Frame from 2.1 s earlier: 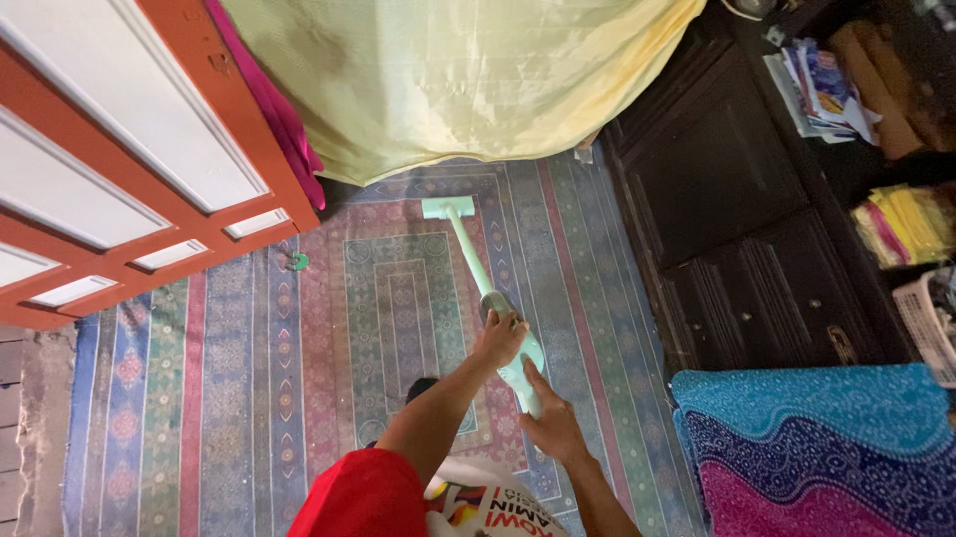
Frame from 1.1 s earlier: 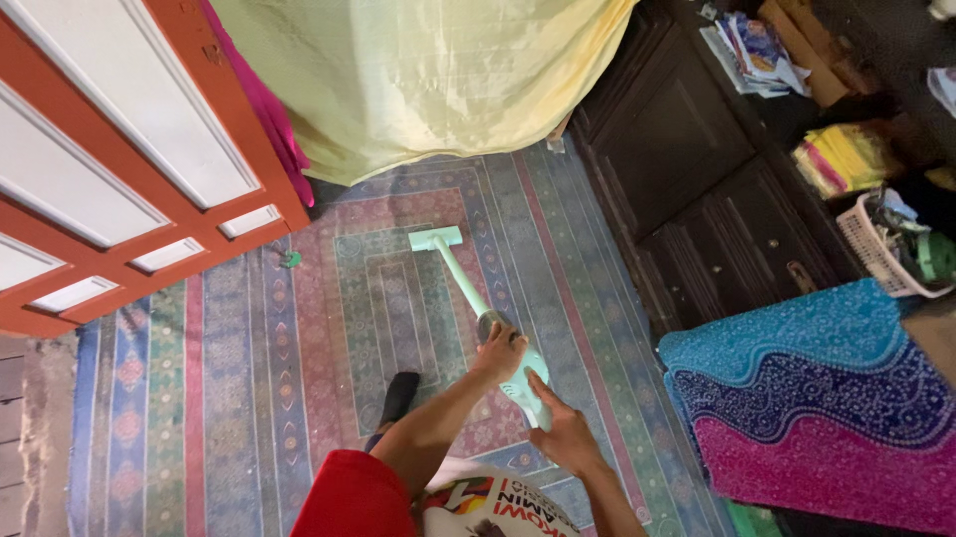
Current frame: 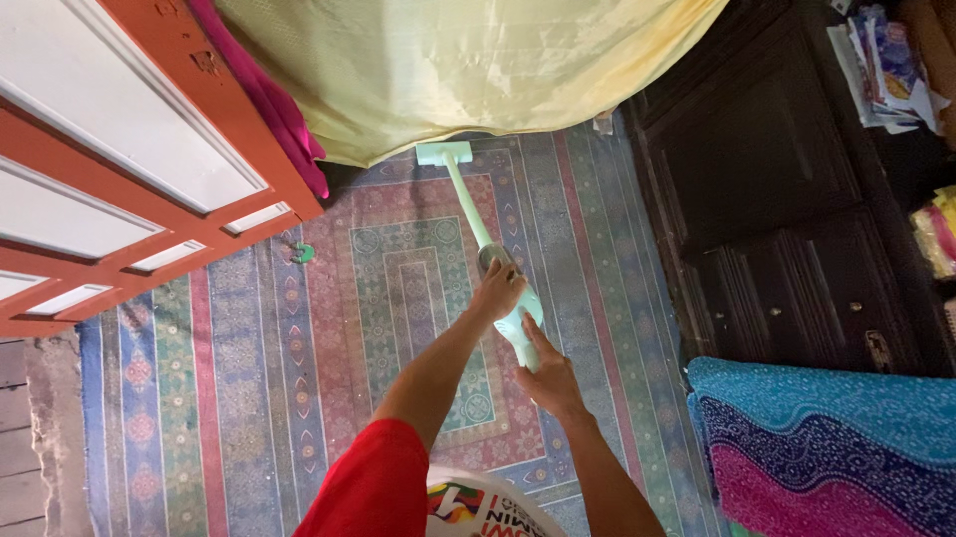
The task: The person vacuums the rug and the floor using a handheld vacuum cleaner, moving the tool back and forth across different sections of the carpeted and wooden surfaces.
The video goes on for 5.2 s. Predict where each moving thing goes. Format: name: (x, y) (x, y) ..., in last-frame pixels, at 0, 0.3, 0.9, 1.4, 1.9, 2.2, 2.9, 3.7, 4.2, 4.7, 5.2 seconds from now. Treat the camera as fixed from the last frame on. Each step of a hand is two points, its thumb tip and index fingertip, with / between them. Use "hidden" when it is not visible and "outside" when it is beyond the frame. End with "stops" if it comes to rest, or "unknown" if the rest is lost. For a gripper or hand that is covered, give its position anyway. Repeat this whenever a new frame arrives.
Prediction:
mint green stick vacuum cleaner: (491, 258) (492, 263) (504, 358) (514, 402) (501, 338) (497, 293) (486, 264) (508, 394) (503, 409) (483, 329) (461, 259)
left hand: (523, 289)/(525, 284) (519, 297)/(526, 285) (533, 374)/(521, 352) (550, 414)/(536, 390) (536, 362)/(537, 349) (532, 318)/(526, 303) (513, 302)/(519, 286) (535, 396)/(527, 381) (535, 413)/(525, 393) (518, 341)/(510, 327) (493, 291)/(497, 284)
right hand: (522, 371)/(530, 310) (518, 379)/(528, 321) (545, 512)/(545, 434) outside/(570, 489) (550, 477)/(548, 408) (546, 419)/(545, 356) (523, 387)/(528, 323) outside/(552, 476) outside/(548, 486) (525, 475)/(527, 400) (485, 385)/(494, 317)

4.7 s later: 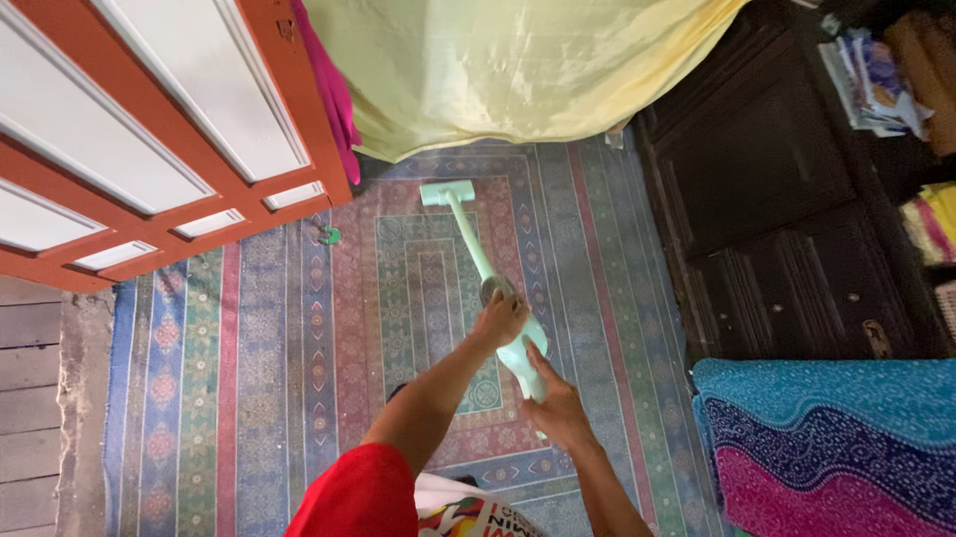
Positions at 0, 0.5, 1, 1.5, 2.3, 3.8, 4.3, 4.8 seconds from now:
mint green stick vacuum cleaner: (494, 288) (476, 228) (470, 253) (478, 332) (475, 322) (464, 322) (473, 352) (454, 286)
left hand: (526, 307)/(519, 298) (503, 265)/(507, 260) (495, 291)/(502, 279) (510, 354)/(504, 338) (506, 338)/(500, 325) (496, 345)/(495, 340) (506, 368)/(504, 359) (490, 306)/(486, 298)
right hand: (531, 407)/(534, 341) (496, 327)/(506, 270) (488, 362)/(500, 300) (501, 472)/(514, 401) (506, 456)/(512, 385) (486, 457)/(491, 387) (504, 507)/(511, 426) (480, 409)/(489, 343)

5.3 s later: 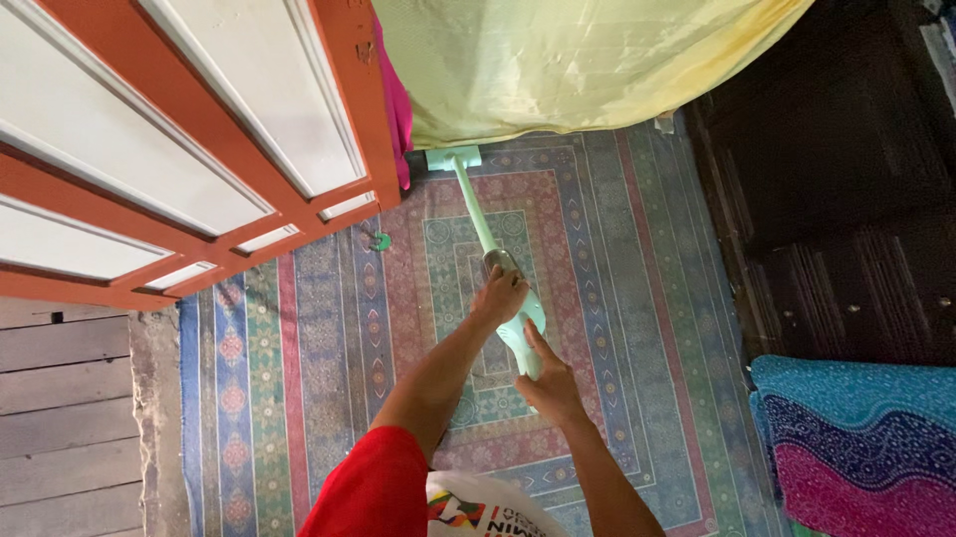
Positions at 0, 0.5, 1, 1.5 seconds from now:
mint green stick vacuum cleaner: (496, 261) (490, 287) (506, 379) (519, 411)
left hand: (522, 282)/(516, 274) (512, 325)/(514, 313) (534, 386)/(528, 367) (548, 412)/(541, 402)
right hand: (523, 381)/(532, 317) (519, 418)/(527, 353) outside/(552, 457) outside/(576, 517)

